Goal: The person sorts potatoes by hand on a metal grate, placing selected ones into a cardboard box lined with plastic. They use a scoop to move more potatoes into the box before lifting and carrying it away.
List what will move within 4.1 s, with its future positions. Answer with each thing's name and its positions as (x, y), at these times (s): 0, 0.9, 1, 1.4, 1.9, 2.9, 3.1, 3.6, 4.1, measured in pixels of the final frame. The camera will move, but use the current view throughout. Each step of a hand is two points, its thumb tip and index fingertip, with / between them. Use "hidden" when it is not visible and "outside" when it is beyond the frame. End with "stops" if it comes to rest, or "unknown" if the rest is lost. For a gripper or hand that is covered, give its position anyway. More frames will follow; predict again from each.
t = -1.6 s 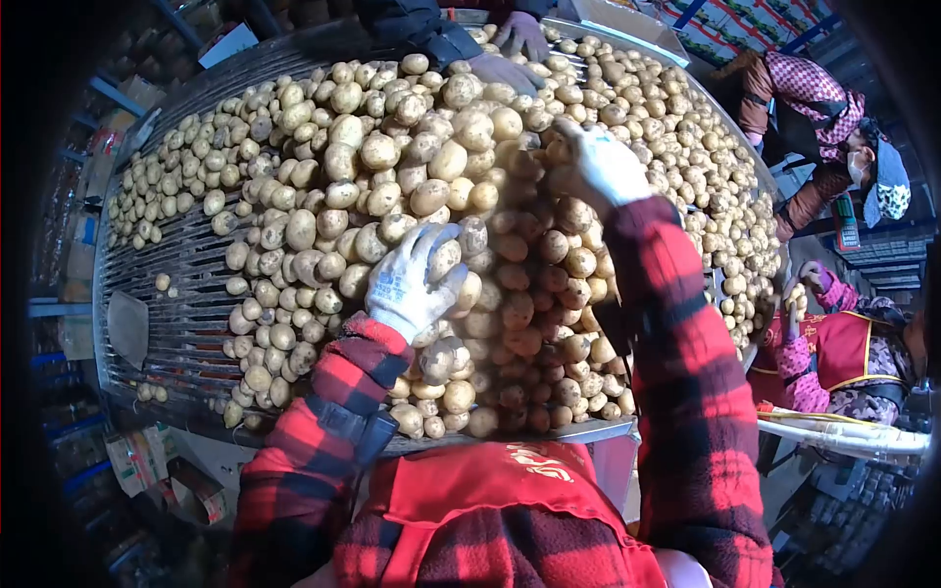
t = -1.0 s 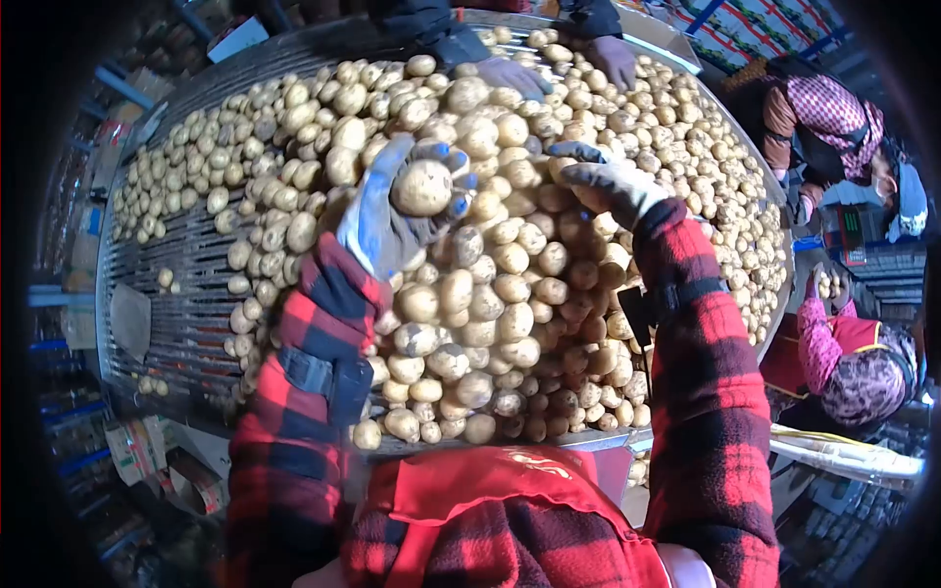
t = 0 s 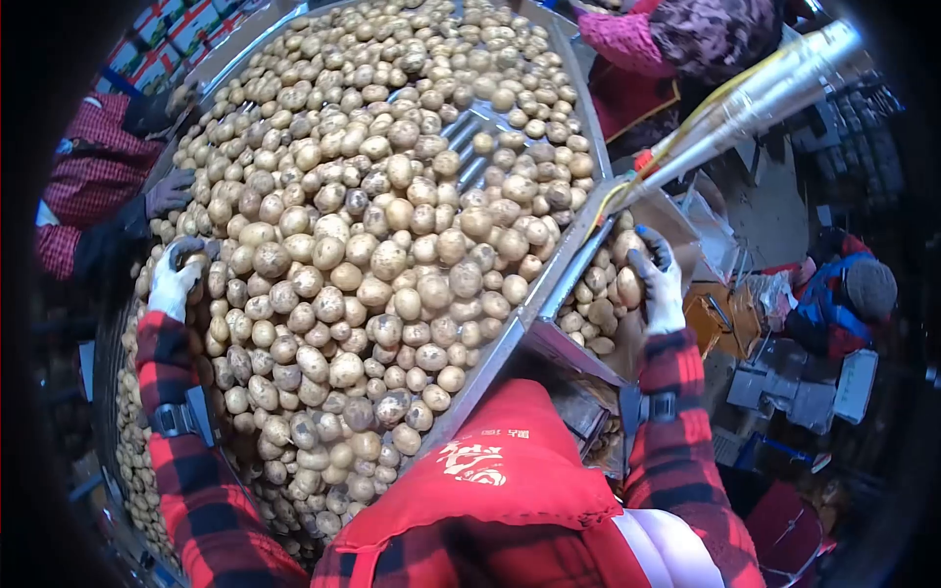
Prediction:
pair of yellow potatoes: (193, 262) (615, 381) (663, 376) hidden hidden hidden hidden hidden hidden
pair of yellow potatoes: hidden hidden hidden hidden hidden hidden hidden (170, 312) (346, 416)
left hand: (194, 263)/(195, 246) (608, 378)/(623, 339) (578, 387)/(589, 354) (497, 412)/(501, 390) (362, 470)/(352, 447) (222, 312)/(213, 294) (240, 314)/(230, 296) (191, 471)/(190, 460) (197, 480)/(198, 450)
right hand: (632, 254)/(637, 229) (615, 381)/(605, 341) (676, 373)/(665, 342) (681, 284)/(692, 270) (210, 370)/(176, 369) (141, 396)/(131, 391) (175, 414)/(173, 420) (139, 295)/(148, 303) (326, 377)/(301, 400)

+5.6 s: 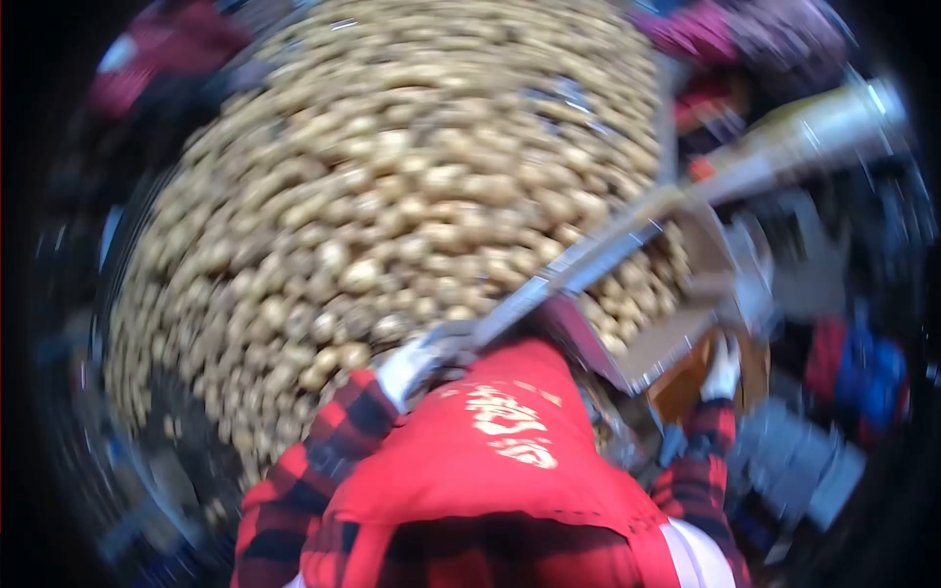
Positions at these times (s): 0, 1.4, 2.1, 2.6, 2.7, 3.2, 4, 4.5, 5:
round yellow potato: hidden (302, 256) (711, 403) hidden hidden hidden hidden hidden hidden
oval yellow potato: hidden (191, 317) (425, 386) hidden hidden hidden hidden hidden hidden
round yellow potato: hidden hidden hidden hidden hidden (329, 104) (425, 168) (463, 215) hidden
left hand: (457, 343)/(469, 330) (184, 313)/(184, 296) (437, 351)/(455, 365) (570, 333)/(572, 294) (514, 341)/(518, 309) (347, 272)/(350, 246) (342, 115)/(325, 106) (445, 215)/(439, 169) (357, 329)/(353, 302)
right hand: (708, 341)/(719, 330) (303, 215)/(285, 223) (726, 407)/(714, 401) (665, 307)/(682, 295) (569, 255)/(587, 226) (333, 121)/(332, 90) (450, 130)/(423, 138) (464, 212)/(456, 162) (581, 228)/(597, 198)

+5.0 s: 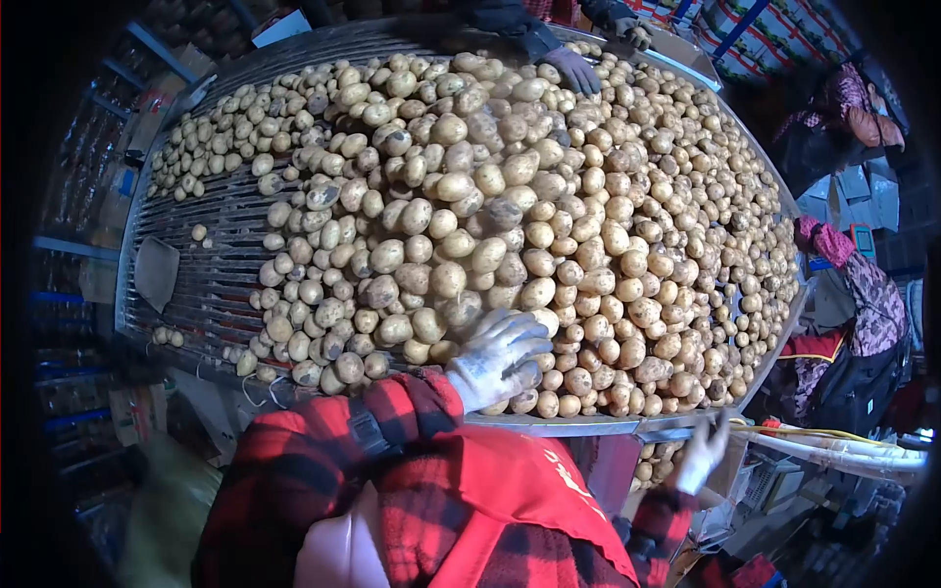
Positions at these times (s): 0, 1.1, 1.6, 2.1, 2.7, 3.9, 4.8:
oblong potato with dark marks: hidden (393, 227) (398, 256) (436, 304) (422, 309) (340, 351) (631, 519)
round yellow potato: hidden hidden (337, 148) (427, 257) (409, 265) (322, 305) hidden
pair of yellow potatoes: hidden hidden hidden hidden (272, 227) (292, 328) hidden
left hand: (535, 371)/(553, 352) (377, 207)/(370, 178) (348, 160)/(344, 141) (293, 164)/(271, 146) (285, 241)/(285, 211) (283, 321)/(295, 301) (663, 507)/(666, 483)
right hand: (697, 416)/(716, 404) (414, 196)/(408, 185) (400, 208)/(384, 202) (444, 248)/(433, 230) (422, 257)/(414, 242) (327, 298)/(315, 305) (666, 515)/(664, 505)

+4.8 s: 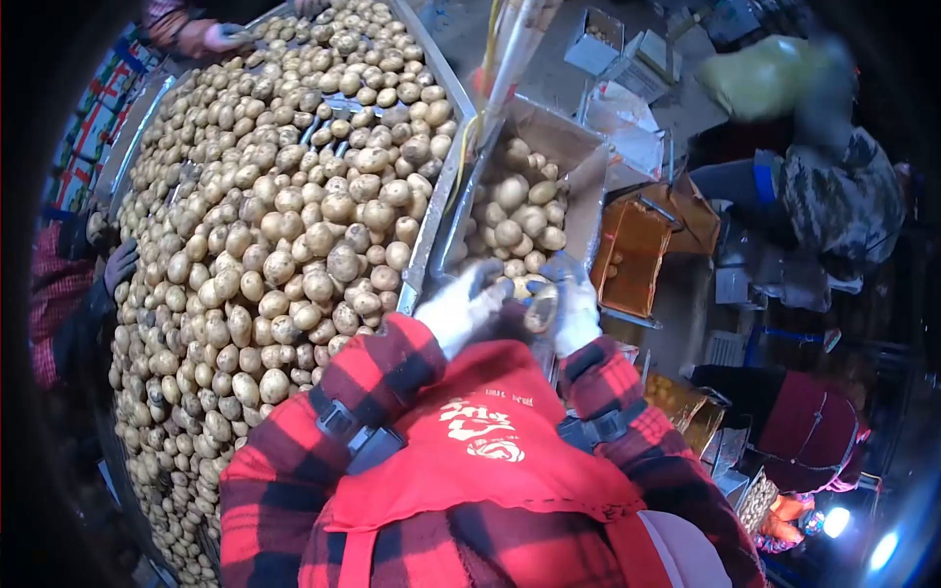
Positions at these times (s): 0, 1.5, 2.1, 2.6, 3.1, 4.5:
left hand: (509, 289)/(493, 262) (363, 398)/(370, 372) (276, 475)/(281, 453) (240, 437)/(251, 415) (172, 299)/(168, 282) (230, 260)/(213, 256)
right hand: (552, 261)/(544, 254) (355, 309)/(320, 292) (234, 256)/(206, 235) (181, 262)/(184, 254) (242, 242)/(217, 224) (353, 264)/(346, 245)

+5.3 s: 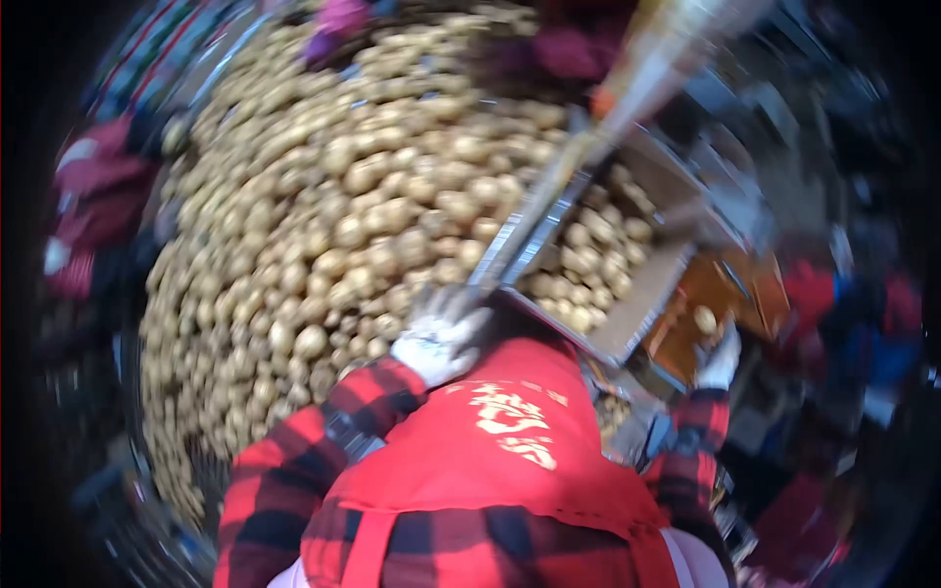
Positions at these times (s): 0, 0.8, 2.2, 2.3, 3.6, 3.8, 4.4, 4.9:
handful of three yellow potatoes: hidden hidden hidden hidden (303, 452) (303, 458) (309, 518) (326, 499)
left hand: (475, 356)/(489, 312) (260, 393)/(238, 378) (248, 380)/(226, 370) (257, 377)/(250, 353) (272, 449)/(291, 413) (271, 453)/(284, 421) (288, 521)/(286, 504) (305, 504)/(296, 484)
right hand: (726, 320)/(723, 321) (259, 336)/(234, 338) (333, 244)/(313, 227) (292, 246)/(286, 225) (292, 369)/(266, 356) (267, 387)/(248, 358) (270, 356)/(246, 352) (284, 442)/(285, 435)

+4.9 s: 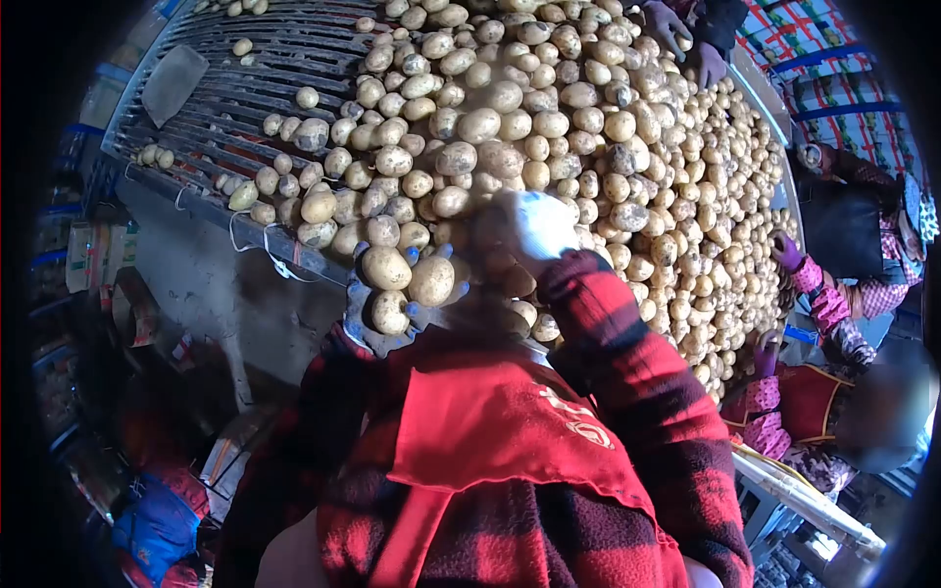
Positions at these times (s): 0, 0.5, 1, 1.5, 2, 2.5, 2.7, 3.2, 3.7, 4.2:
handful of three yellow potatoes: (401, 285) (365, 302) (355, 323) (365, 291) (491, 292) hidden hidden hidden hidden hidden
handful of yellow potatoes: hidden (500, 213) (464, 221) (433, 228) (628, 380) hidden hidden hidden hidden hidden
left hand: (366, 239)/(414, 233) (339, 265)/(379, 236) (341, 308)/(367, 277) (326, 249)/(371, 238) (492, 233)/(524, 267) (682, 451)/(668, 452) (659, 419)/(642, 421) (617, 382)/(605, 382) (601, 418)/(594, 416) (617, 410)/(603, 404)
right hand: (494, 225)/(494, 220) (499, 224)/(491, 184) (459, 119)/(467, 111) (426, 247)/(430, 218) (635, 373)/(616, 365) (672, 511)/(665, 492) (644, 492)/(644, 481) (640, 440)/(654, 448) (600, 484)/(616, 484) (611, 502)/(615, 490)

